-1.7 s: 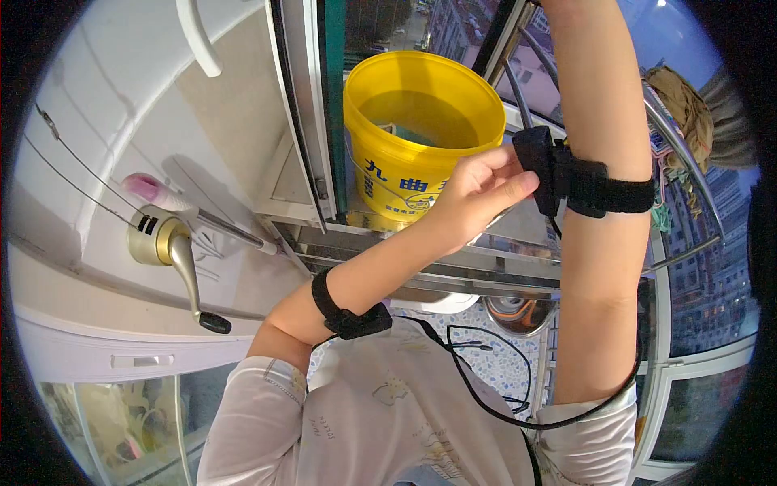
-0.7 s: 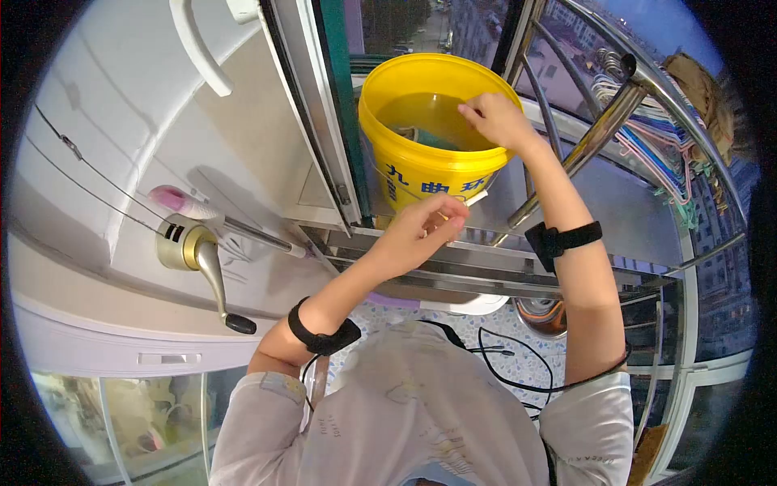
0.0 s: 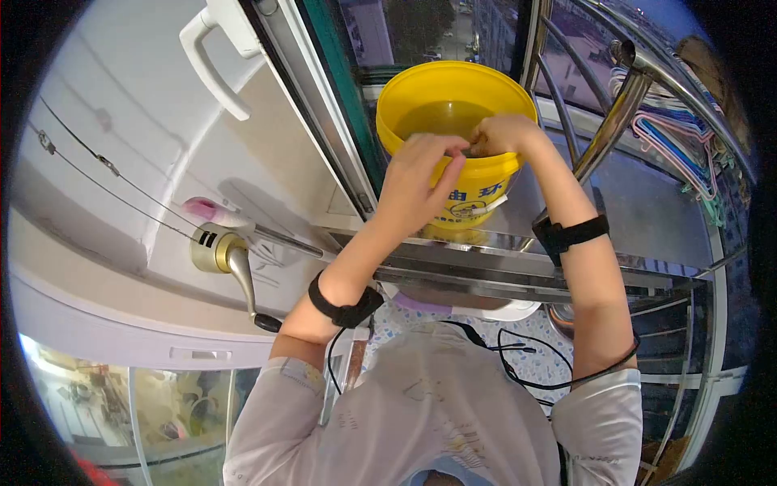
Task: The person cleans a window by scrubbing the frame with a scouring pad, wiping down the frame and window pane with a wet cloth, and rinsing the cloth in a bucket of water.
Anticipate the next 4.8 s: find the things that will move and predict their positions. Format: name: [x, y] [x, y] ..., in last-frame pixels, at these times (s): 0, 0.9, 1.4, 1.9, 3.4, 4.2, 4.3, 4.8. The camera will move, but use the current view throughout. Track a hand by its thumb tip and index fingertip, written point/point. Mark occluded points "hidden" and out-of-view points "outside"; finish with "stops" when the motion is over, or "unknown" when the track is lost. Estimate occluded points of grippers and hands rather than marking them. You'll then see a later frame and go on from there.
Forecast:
green cloth: hidden [444, 150] [443, 150] [471, 122] [448, 47] [457, 75] [456, 74] [462, 59]
left hand: [456, 153]/[460, 139] [453, 106]/[446, 103] [454, 105]/[448, 103] [448, 84]/[441, 83] [421, 38]/[426, 27] [405, 53]/[439, 64] [409, 49]/[447, 57] [467, 52]/[472, 56]
right hand: [478, 151]/[476, 142] [461, 166]/[457, 166] [468, 176]/[456, 175] [470, 87]/[466, 80] [435, 105]/[477, 36] [460, 62]/[460, 37] [455, 59]/[457, 33] [458, 47]/[448, 26]

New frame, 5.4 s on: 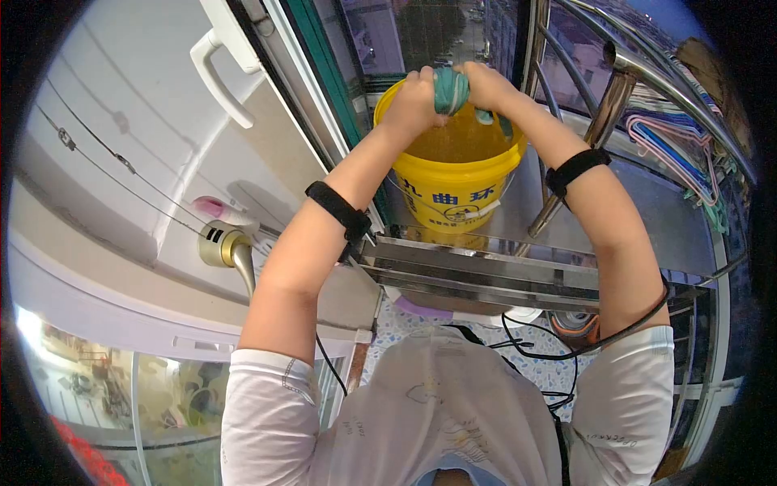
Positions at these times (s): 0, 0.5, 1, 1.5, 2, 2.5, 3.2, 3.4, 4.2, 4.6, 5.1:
green cloth: [452, 91] [456, 94] [469, 92] [457, 90] [448, 82] [462, 85] [462, 86] [460, 88] [495, 51] [635, 226] [681, 257]
left hand: [444, 118]/[431, 71] [426, 86]/[441, 65] [436, 92]/[461, 52] [419, 77]/[426, 60] [418, 76]/[403, 46] [429, 91]/[440, 63] [445, 103]/[436, 71] [447, 107]/[429, 72] [508, 73]/[481, 46] [624, 252]/[618, 206] [646, 321]/[660, 216]
right hand: [460, 84]/[451, 73] [454, 112]/[455, 108] [459, 98]/[458, 100] [452, 107]/[454, 109] [476, 56]/[443, 81] [480, 46]/[451, 60] [470, 51]/[461, 56] [471, 50]/[453, 58] outside [670, 111]/[687, 127] [729, 177]/[733, 193]

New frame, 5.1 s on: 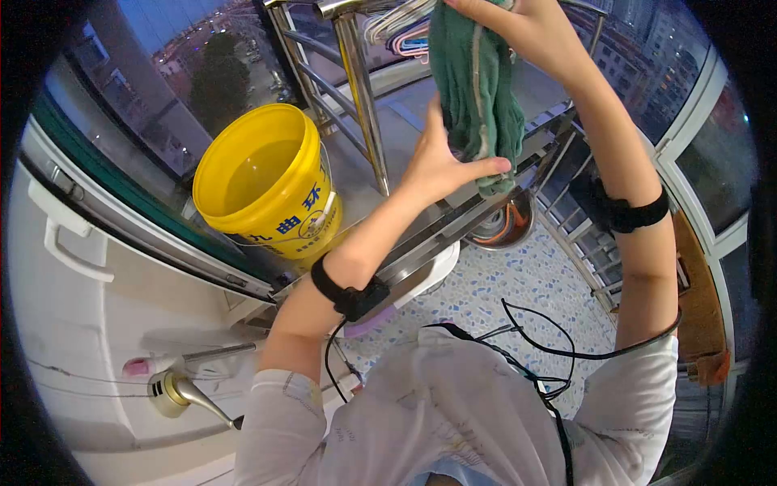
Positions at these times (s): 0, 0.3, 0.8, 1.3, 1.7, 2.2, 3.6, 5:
green cloth: [477, 91] [444, 73] [325, 79] [227, 87] [204, 143] [217, 124] [240, 128] [231, 133]
left hand: [506, 163]/[448, 85] [432, 96]/[427, 78] [291, 56]/[274, 44] [209, 171]/[207, 123] [170, 171]/[242, 109] [216, 127]/[220, 109] [217, 139]/[209, 121] [260, 163]/[194, 140]
right hand: outside/[469, 2] outside [340, 168]/[302, 124] [202, 29]/[196, 14] [163, 90]/[149, 76] [218, 59]/[208, 58] [238, 147]/[245, 144] [220, 81]/[229, 109]

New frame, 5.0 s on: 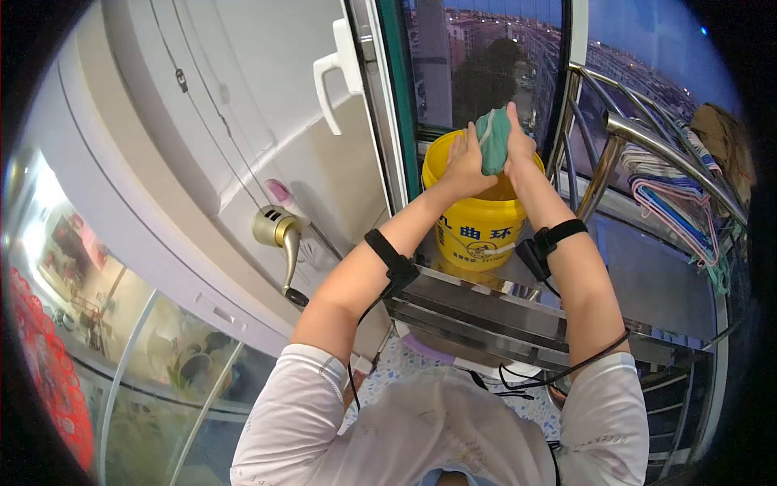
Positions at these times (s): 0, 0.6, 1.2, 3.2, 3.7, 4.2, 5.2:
green cloth: [493, 140] [452, 137] outside hidden [397, 293] [378, 247] [273, 17]
left hand: [494, 178]/[466, 118] [318, 85]/[313, 72] [315, 46]/[325, 63] unknown
right hand: [513, 100]/[501, 122] [448, 111]/[459, 111] outside unknown

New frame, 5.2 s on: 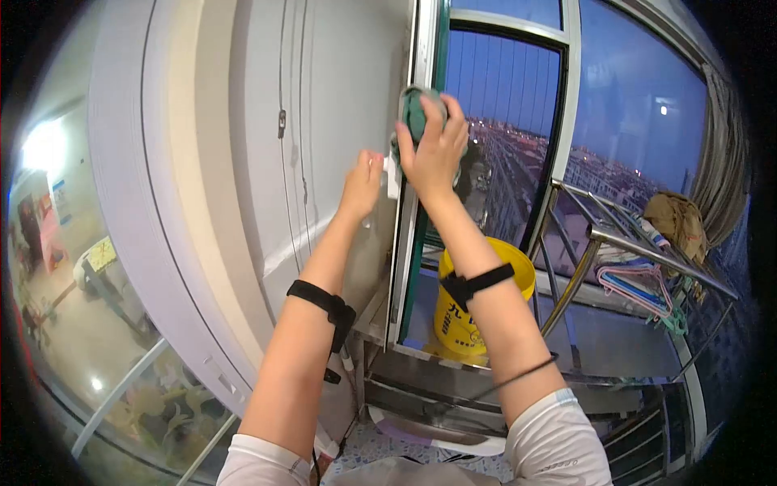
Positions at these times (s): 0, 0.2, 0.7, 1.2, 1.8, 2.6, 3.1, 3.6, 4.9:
green cloth: [418, 118] [416, 106] outside outside outside outside outside outside outside
right hand: [405, 120]/[427, 93] [408, 104]/[420, 76] outside outside outside outside outside outside outside

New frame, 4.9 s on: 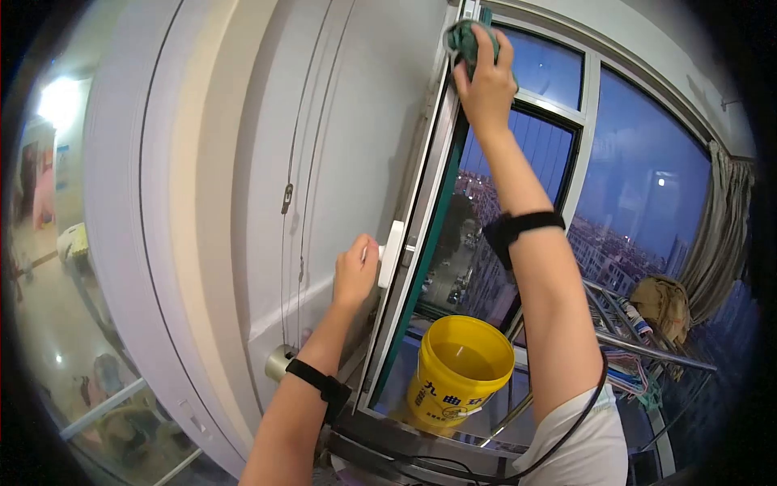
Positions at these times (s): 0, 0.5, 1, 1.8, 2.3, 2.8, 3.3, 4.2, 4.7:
green cloth: [470, 46] hidden hidden [442, 241] [418, 322] [399, 363] [375, 390] [334, 432] [396, 348]

